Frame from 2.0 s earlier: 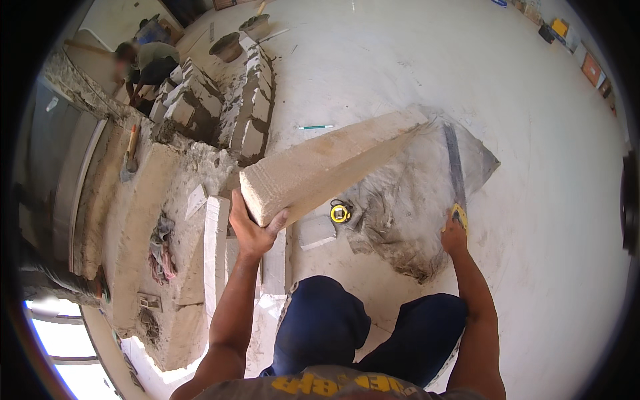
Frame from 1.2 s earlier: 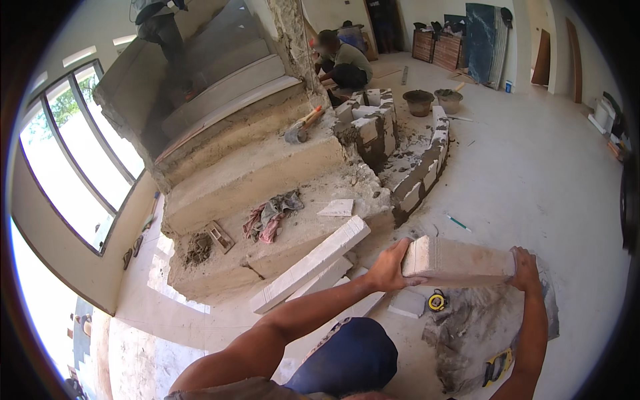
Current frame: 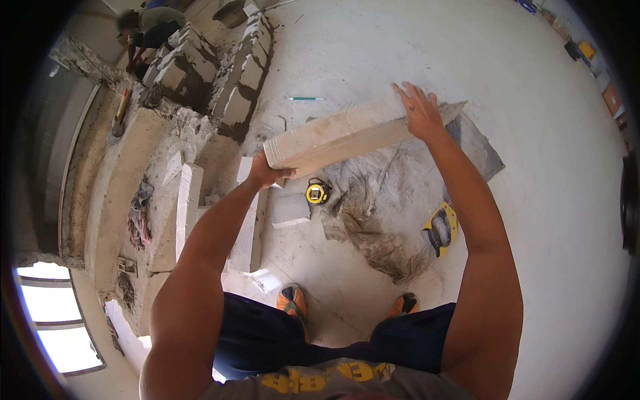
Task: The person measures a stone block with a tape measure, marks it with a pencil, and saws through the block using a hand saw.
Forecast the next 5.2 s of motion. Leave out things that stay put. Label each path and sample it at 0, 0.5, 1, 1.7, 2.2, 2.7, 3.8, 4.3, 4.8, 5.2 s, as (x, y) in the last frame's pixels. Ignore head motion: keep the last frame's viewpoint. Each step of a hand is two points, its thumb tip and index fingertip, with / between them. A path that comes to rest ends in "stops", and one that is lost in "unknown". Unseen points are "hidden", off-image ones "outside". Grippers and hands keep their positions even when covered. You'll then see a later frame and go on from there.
large white stone block: (345, 135) (359, 133) (371, 127) stops
hand saw with yellow handle: (445, 215) (452, 187) (462, 189) (412, 170) (403, 155) (397, 145) (412, 172) (400, 152) (393, 145) (388, 145)
left hand: (292, 175)/(284, 149) (288, 166)/(270, 128) (351, 143)/(332, 102) (359, 139)/(340, 115) (361, 142)/(345, 121) (358, 138)/(341, 116) (360, 139)/(343, 113) (355, 138)/(338, 111) (348, 138)/(330, 111) (259, 148)/(231, 135)
right hand: (405, 115)/(394, 88) (420, 237)/(431, 218) (447, 231)/(454, 228) (423, 234)/(431, 213) (421, 216)/(424, 198) (414, 200)/(416, 187) (425, 213)/(432, 202) (412, 193)/(418, 190) (409, 193)/(414, 185) (404, 192)/(407, 180)

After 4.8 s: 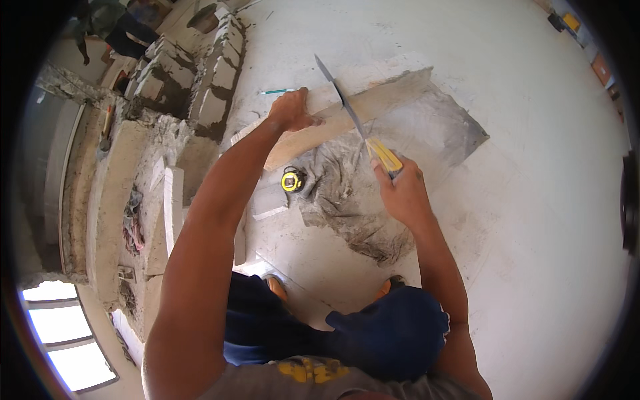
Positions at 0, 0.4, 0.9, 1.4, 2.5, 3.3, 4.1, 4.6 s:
hand saw with yellow handle: (358, 122) (354, 123) (433, 142) (397, 202) stops
yellow and black tape measure: (292, 181) (292, 181) (292, 181) (292, 181) (310, 101) (278, 15) (282, 26) outside
narrow tan stone offcut: hidden (202, 158) (210, 210) (207, 215) stops
left hand: (318, 122)/(299, 98) (232, 142)/(207, 133) (230, 201)/(202, 185) (270, 158)/(254, 129) (293, 144)/(275, 119) (297, 148)/(281, 115) (284, 155)/(269, 125) (286, 155)/(271, 125)
right hand: (377, 168)/(384, 160) (375, 169)/(379, 157) (413, 197)/(431, 184) (340, 213)/(343, 184) (325, 83)/(307, 89) outside/(286, 4) (285, 4)/(286, 24) outside

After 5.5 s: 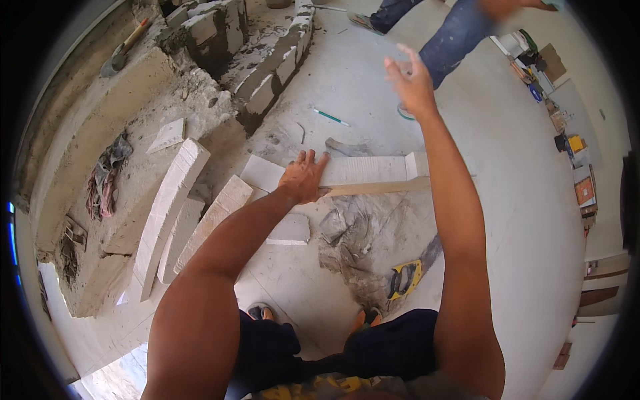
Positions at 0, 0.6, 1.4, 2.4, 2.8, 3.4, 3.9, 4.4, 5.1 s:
large white stone block: (392, 173) (384, 167) (378, 156) (390, 174) stops
left hand: (328, 193)/(327, 156) (319, 170)/(316, 135) (320, 147)/(300, 122) (323, 183)/(308, 145) stops
right hand: (384, 61)/(399, 52) (403, 130)/(411, 131) (396, 122)/(402, 119) (406, 150)/(415, 147) (408, 145)/(415, 147) (408, 146)/(415, 147) (408, 147)/(415, 148) (408, 146)/(415, 148) (402, 123)/(406, 121)

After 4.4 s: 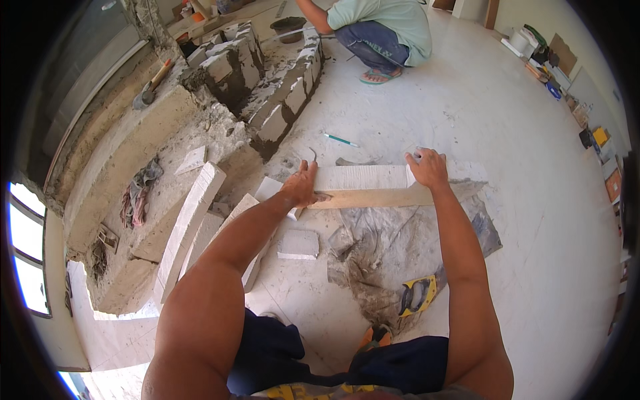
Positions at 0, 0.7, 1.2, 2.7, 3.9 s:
yellow and black tape measure: hidden (331, 14) hidden (306, 227) (248, 196)
left hand: (328, 203)/(312, 165) (329, 202)/(314, 167) (310, 178)/(297, 156) (312, 215)/(313, 224) (275, 194)/(256, 203)
right hand: (407, 157)/(416, 158) (399, 135)/(404, 133) (347, 102)/(344, 108) (304, 238)/(308, 239) (400, 181)/(399, 174)

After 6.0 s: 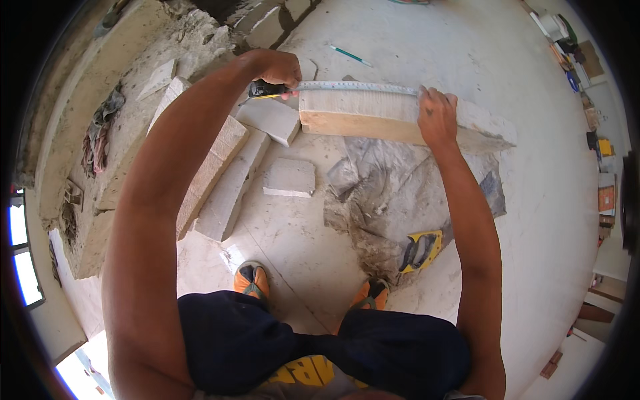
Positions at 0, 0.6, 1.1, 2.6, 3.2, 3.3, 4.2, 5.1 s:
hand saw with yellow handle: (438, 240) (438, 240) (438, 240) (438, 240) (438, 240) (438, 240) (460, 197) (438, 178)
yellow and black tape measure: (266, 88) (264, 93) (265, 96) (267, 149) hidden hidden hidden hidden
left hand: (295, 89)/(293, 95) (294, 91)/(291, 98) (293, 93)/(292, 100) (296, 139)/(291, 141) (301, 218)/(304, 173) (289, 214)/(294, 178) (402, 90)/(371, 92) (411, 100)/(373, 98)
right hand: (423, 101)/(421, 91) (422, 99)/(424, 98) (426, 104)/(426, 105) (423, 149)/(423, 150) (372, 227)/(389, 211) (390, 242)/(412, 228) (438, 261)/(451, 245) (431, 235)/(434, 216)

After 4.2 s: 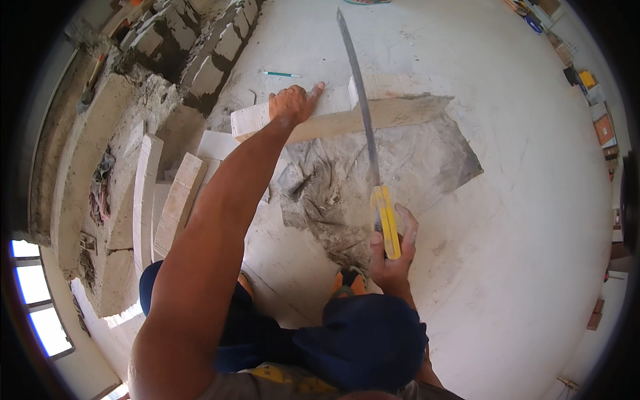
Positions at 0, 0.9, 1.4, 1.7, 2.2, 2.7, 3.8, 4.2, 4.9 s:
hand saw with yellow handle: (373, 160) (352, 151) (354, 180) (342, 121) (340, 123) (342, 126) (363, 201) (341, 123) (361, 190)
left hand: (322, 87)/(302, 99) (331, 93)/(303, 104) (318, 127)/(306, 94) stops
right hand: (377, 231)/(390, 211) (364, 207)/(367, 189) (364, 249)/(371, 227) (346, 170)/(355, 156) (345, 175)/(352, 164) (347, 171)/(352, 168) (363, 254)/(372, 235) (347, 172)/(355, 165) (368, 236)/(375, 216)

